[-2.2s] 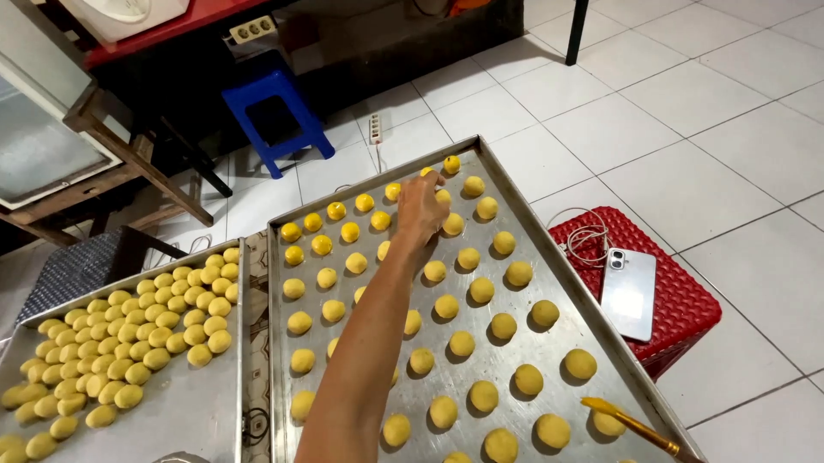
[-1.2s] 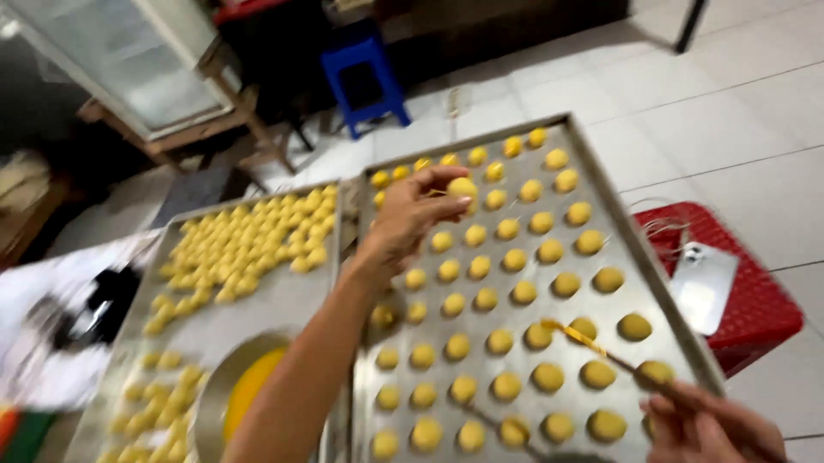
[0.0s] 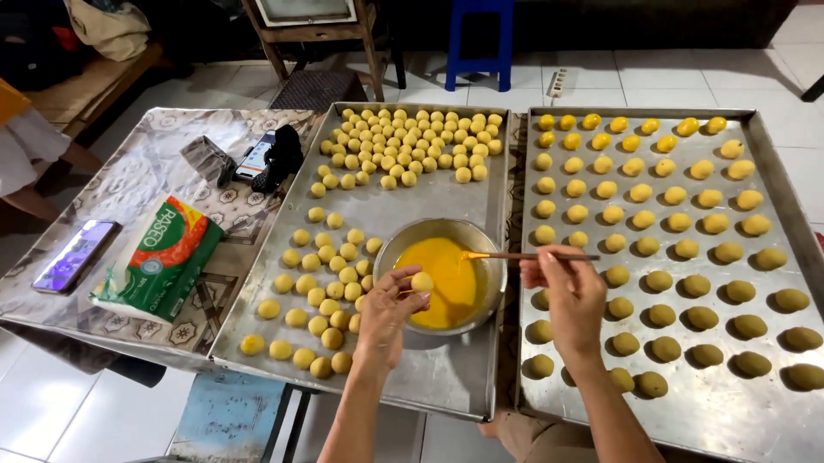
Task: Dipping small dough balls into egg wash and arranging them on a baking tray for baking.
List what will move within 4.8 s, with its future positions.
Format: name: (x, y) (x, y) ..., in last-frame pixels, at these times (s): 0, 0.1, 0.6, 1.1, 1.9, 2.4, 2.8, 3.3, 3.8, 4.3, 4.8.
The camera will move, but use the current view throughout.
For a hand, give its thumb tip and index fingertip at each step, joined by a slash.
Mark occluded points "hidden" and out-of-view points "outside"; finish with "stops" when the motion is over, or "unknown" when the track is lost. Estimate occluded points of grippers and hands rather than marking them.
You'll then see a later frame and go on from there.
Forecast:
wooden-handled pastry brush: (530, 256) (535, 259) (542, 264) (546, 276) (539, 290) (531, 296) (545, 280) (548, 280) (552, 281) (557, 294) (560, 301)
yellow dough ball: (421, 283) (422, 281) (428, 274) (435, 272) (436, 268) (439, 268) (441, 276) (440, 277) (440, 280) (442, 270) (452, 267)
left hand: (430, 297)/(417, 270) (433, 295)/(419, 268) (431, 286)/(421, 263) (436, 282)/(427, 261) (434, 277)/(434, 257) (433, 276)/(437, 257) (433, 280)/(442, 260) (430, 281)/(435, 268) (430, 283)/(435, 267) (435, 279)/(433, 262) (440, 274)/(438, 264)
right hand: (547, 254)/(537, 254) (558, 259)/(549, 258) (569, 267)/(557, 267) (573, 288)/(557, 275) (560, 302)/(546, 290) (554, 310)/(540, 298) (570, 292)/(553, 280) (574, 289)/(556, 280) (577, 289)/(562, 282) (578, 308)/(563, 294) (579, 317)/(565, 302)

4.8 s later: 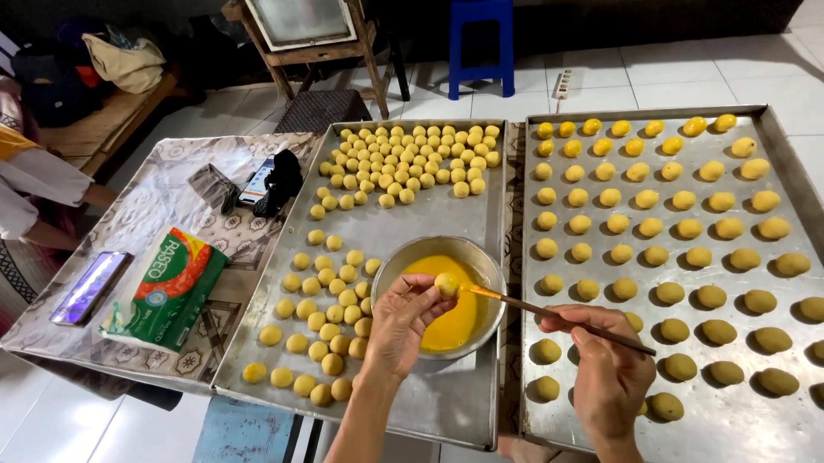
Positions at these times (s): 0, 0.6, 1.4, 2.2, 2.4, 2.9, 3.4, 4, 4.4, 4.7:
wooden-handled pastry brush: (556, 318) (552, 324) (543, 328) (548, 305) (543, 304) (528, 311) (477, 315) (507, 295) (551, 293) (552, 297)
yellow dough ball: (447, 284) (447, 283) (441, 283) (442, 290) (440, 287) (438, 287) (407, 292) (419, 297) (428, 290) (433, 288)
left hand: (435, 292)/(433, 282) (442, 294)/(439, 270) (431, 293)/(431, 271) (437, 300)/(429, 271) (436, 299)/(423, 270) (432, 297)/(426, 272) (402, 302)/(395, 279) (416, 312)/(410, 289) (425, 303)/(417, 282) (430, 299)/(422, 278)
right hand: (577, 334)/(562, 318) (564, 339)/(551, 323) (560, 342)/(545, 328) (569, 298)/(560, 302) (559, 303)/(550, 304) (547, 317)/(542, 311) (475, 326)/(468, 310) (507, 304)/(501, 299) (573, 295)/(562, 292) (581, 305)/(564, 299)

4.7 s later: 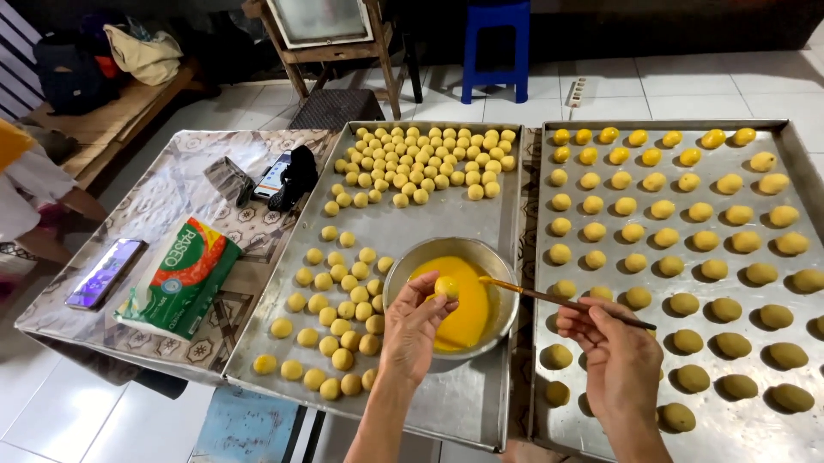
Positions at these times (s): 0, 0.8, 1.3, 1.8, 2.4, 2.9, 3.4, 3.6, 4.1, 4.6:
wooden-handled pastry brush: (566, 302) (572, 311) (574, 314) (567, 316) (566, 332) (560, 334) (562, 338) (561, 339) (563, 340) (575, 347)
yellow dough ball: (447, 288) (455, 286) (464, 285) (466, 286) stops
left hand: (444, 298)/(436, 277) (454, 297)/(445, 275) (463, 297)/(454, 275) stops
right hand: (595, 311)/(578, 304) (600, 321)/(588, 311) (600, 323)/(588, 315) (585, 326)/(574, 317) (584, 342)/(571, 332) (574, 351)/(565, 334) (573, 353)/(564, 336) (573, 356)/(564, 339) (572, 355)/(563, 337) (587, 362)/(577, 344)

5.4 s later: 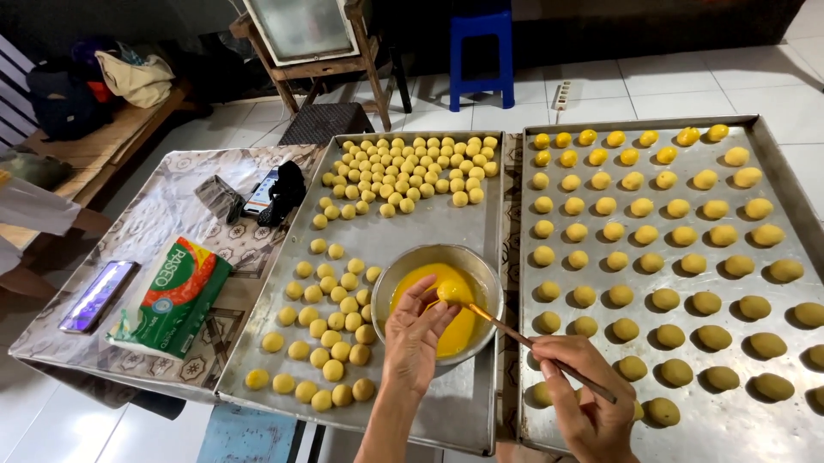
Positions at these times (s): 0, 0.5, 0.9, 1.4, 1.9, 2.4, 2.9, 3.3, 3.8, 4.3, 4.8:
wooden-handled pastry brush: (541, 351) (543, 349) (537, 352) (556, 340) (550, 344) (550, 350) (549, 355) (554, 354) (550, 349) (568, 336) (562, 343)
right hand: (547, 365)/(538, 353) (550, 363)/(539, 347) (547, 368)/(535, 358) (568, 357)/(559, 340) (559, 360)/(549, 341) (559, 366)/(548, 348) (560, 371)/(547, 355) (564, 369)/(553, 351) (562, 364)/(552, 346) (586, 349)/(572, 337) (577, 360)/(566, 342)

